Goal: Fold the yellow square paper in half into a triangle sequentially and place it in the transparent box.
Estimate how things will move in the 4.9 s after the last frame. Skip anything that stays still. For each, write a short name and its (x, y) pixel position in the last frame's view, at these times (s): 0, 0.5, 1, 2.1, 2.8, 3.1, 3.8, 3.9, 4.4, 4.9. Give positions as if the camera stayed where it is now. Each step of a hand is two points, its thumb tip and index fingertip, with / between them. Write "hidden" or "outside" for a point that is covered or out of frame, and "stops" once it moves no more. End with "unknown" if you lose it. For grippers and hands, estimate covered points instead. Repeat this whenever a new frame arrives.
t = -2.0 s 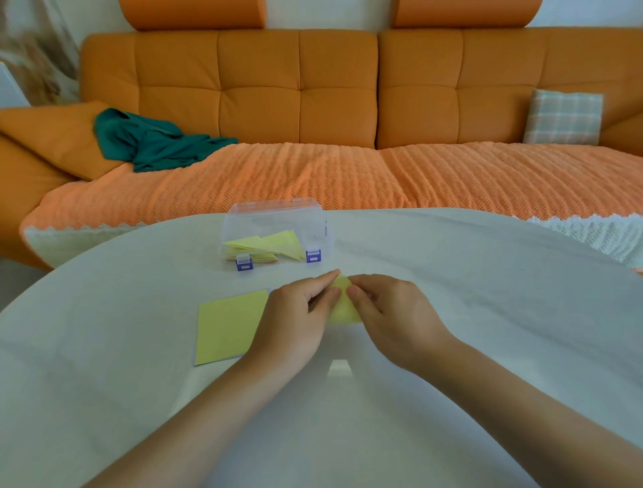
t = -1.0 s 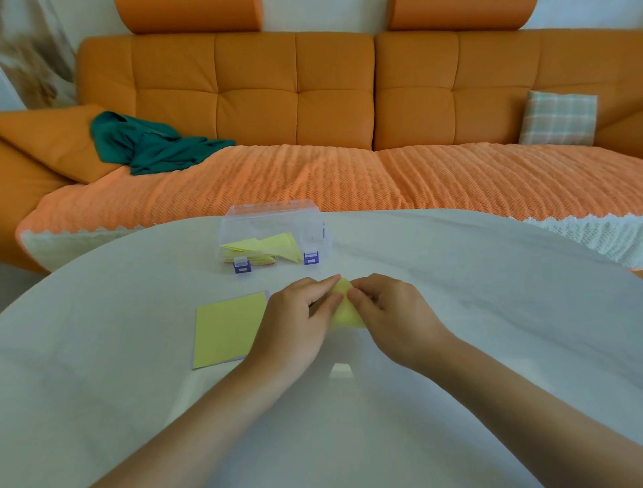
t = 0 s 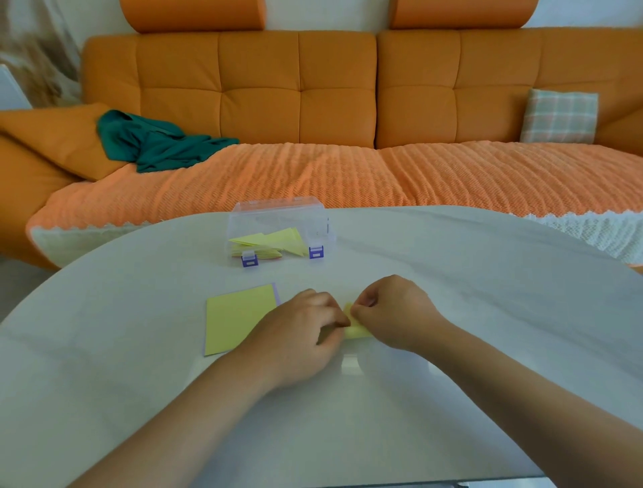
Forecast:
yellow square paper: (353, 325) (353, 328) (360, 333) (357, 331) (348, 336) (336, 328) (347, 333) (347, 332) (353, 332) (348, 328)
left hand: (340, 322)/(354, 321) (341, 335)/(359, 325) (349, 368)/(352, 367) (352, 367)/(360, 349) (298, 357)/(297, 355) (347, 367)/(353, 336) (349, 369)/(348, 349) (348, 369)/(348, 348) (349, 344)/(351, 324) (347, 335)/(346, 315)
right hand: (352, 303)/(355, 317) (359, 303)/(352, 318) (360, 310)/(358, 321) (379, 353)/(360, 346) (382, 357)/(368, 357) (364, 358)/(347, 351) (401, 346)/(388, 339) (401, 346)/(388, 340) (367, 348)/(357, 317) (360, 328)/(346, 309)

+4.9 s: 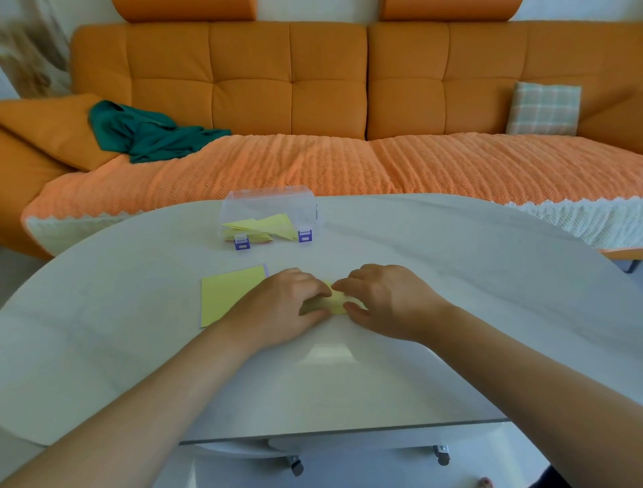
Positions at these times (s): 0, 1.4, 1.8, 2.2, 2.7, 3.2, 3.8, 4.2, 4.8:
yellow square paper: (333, 301) (311, 293) (321, 300) (325, 293) (333, 285) (328, 282) (320, 254) (326, 256) (333, 267)
left hand: (332, 307)/(331, 290) (302, 276)/(298, 290) (315, 276)/(319, 288) (311, 278)/(313, 289) (267, 253)/(277, 266) (322, 270)/(323, 273) (311, 258)/(321, 249) (312, 259)/(333, 254) (319, 259)/(323, 247)
right hand: (344, 300)/(331, 284) (367, 273)/(367, 279) (336, 279)/(336, 287) (342, 272)/(343, 282) (356, 265)/(357, 273) (354, 258)/(342, 225) (337, 266)/(339, 267) (343, 254)/(345, 264) (346, 259)/(344, 268)

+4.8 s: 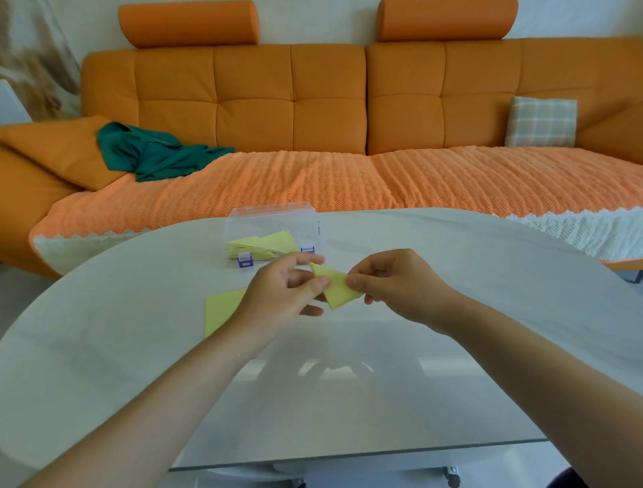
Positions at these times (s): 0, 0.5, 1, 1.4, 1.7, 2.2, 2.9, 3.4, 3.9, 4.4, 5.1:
yellow square paper: (337, 286) (343, 299) (348, 306) (349, 308) (342, 331) (337, 335) (342, 342) (352, 332) (355, 329) (351, 329) (349, 333)
left hand: (323, 278)/(326, 266) (319, 289)/(326, 281) (329, 303)/(340, 288) (324, 306)/(335, 294) (330, 322)/(331, 320) (327, 321)/(333, 317) (335, 356)/(348, 337) (334, 362)/(345, 347) (342, 363)/(351, 340) (353, 369)/(359, 339) (344, 374)/(352, 348)
right hand: (349, 278)/(347, 286) (349, 284)/(352, 292) (353, 288)/(355, 298) (351, 291)/(352, 303) (343, 312)/(349, 320) (337, 328)/(342, 322) (344, 334)/(347, 333) (360, 323)/(357, 323) (375, 311)/(363, 315) (356, 323)/(360, 315) (356, 323)/(360, 317)

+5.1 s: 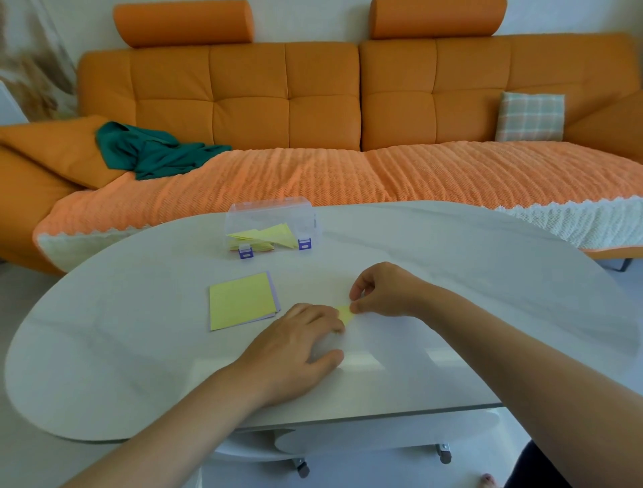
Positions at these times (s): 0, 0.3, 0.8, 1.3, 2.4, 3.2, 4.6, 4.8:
yellow square paper: (344, 315) (339, 316) (335, 315) (321, 296) (302, 282) (314, 272) (291, 253) (278, 226)
left hand: (339, 350)/(346, 329) (333, 361)/(339, 339) (340, 325)/(342, 304) (309, 279)/(317, 289) (290, 265)/(292, 273) (296, 258)/(303, 260) (278, 253)/(275, 266) (235, 241)/(234, 254)
right hand: (350, 307)/(353, 301) (350, 307)/(352, 301) (352, 303)/(342, 302) (336, 285)/(339, 292) (353, 266)/(355, 274) (335, 262)/(336, 270) (301, 254)/(301, 259) (291, 227)/(291, 231)

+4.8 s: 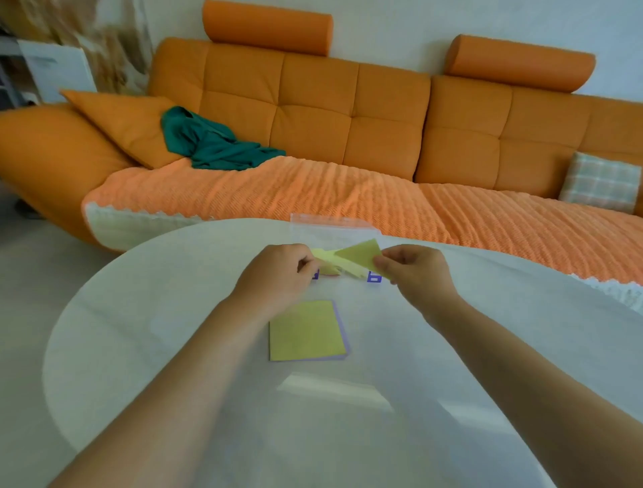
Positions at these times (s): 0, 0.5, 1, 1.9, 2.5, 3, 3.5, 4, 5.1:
yellow square paper: (363, 255) (334, 250) stops
yellow square paper: (305, 330) (305, 330) (305, 330) (302, 330) (299, 320) (352, 304) (413, 322) (444, 331) (443, 331)
stack of yellow and purple paper squares: (307, 332) (307, 332) (307, 332) (307, 332) (298, 344) (314, 337) stops
left hand: (312, 261)/(309, 276) (316, 268)/(318, 251) (309, 268)/(317, 256) (306, 342)/(297, 296) (288, 291)/(284, 284) (328, 292)/(324, 294) (372, 312)/(380, 306) (412, 307)/(414, 309) (412, 313)/(417, 293)
right hand: (377, 259)/(377, 263) (341, 244)/(347, 247) (346, 248)/(343, 253) (312, 342)/(304, 289) (318, 297)/(323, 294) (373, 289)/(369, 285) (415, 345)/(414, 338) (423, 323)/(429, 328) (430, 315)/(412, 320)

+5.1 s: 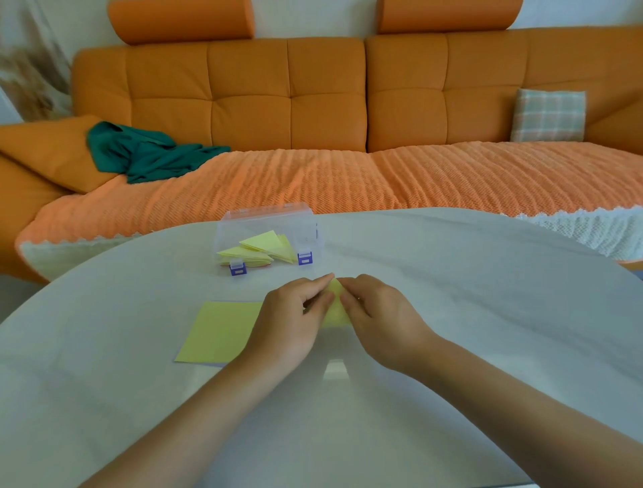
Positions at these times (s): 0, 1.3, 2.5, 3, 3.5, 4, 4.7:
yellow square paper: (336, 307) (347, 336) (349, 342) (344, 338) (339, 334) (336, 344) (333, 332)
left hand: (329, 291)/(333, 270) (335, 315)/(347, 313) (343, 356)/(351, 337) (350, 382)/(345, 358) (357, 394)/(357, 353) (331, 371)/(310, 377) (342, 378)/(343, 343)
right hand: (345, 290)/(331, 298) (343, 311)/(344, 319) (351, 319)/(345, 328) (348, 320)/(341, 325) (363, 361)/(350, 358) (369, 369)/(351, 353) (356, 370)/(342, 362)

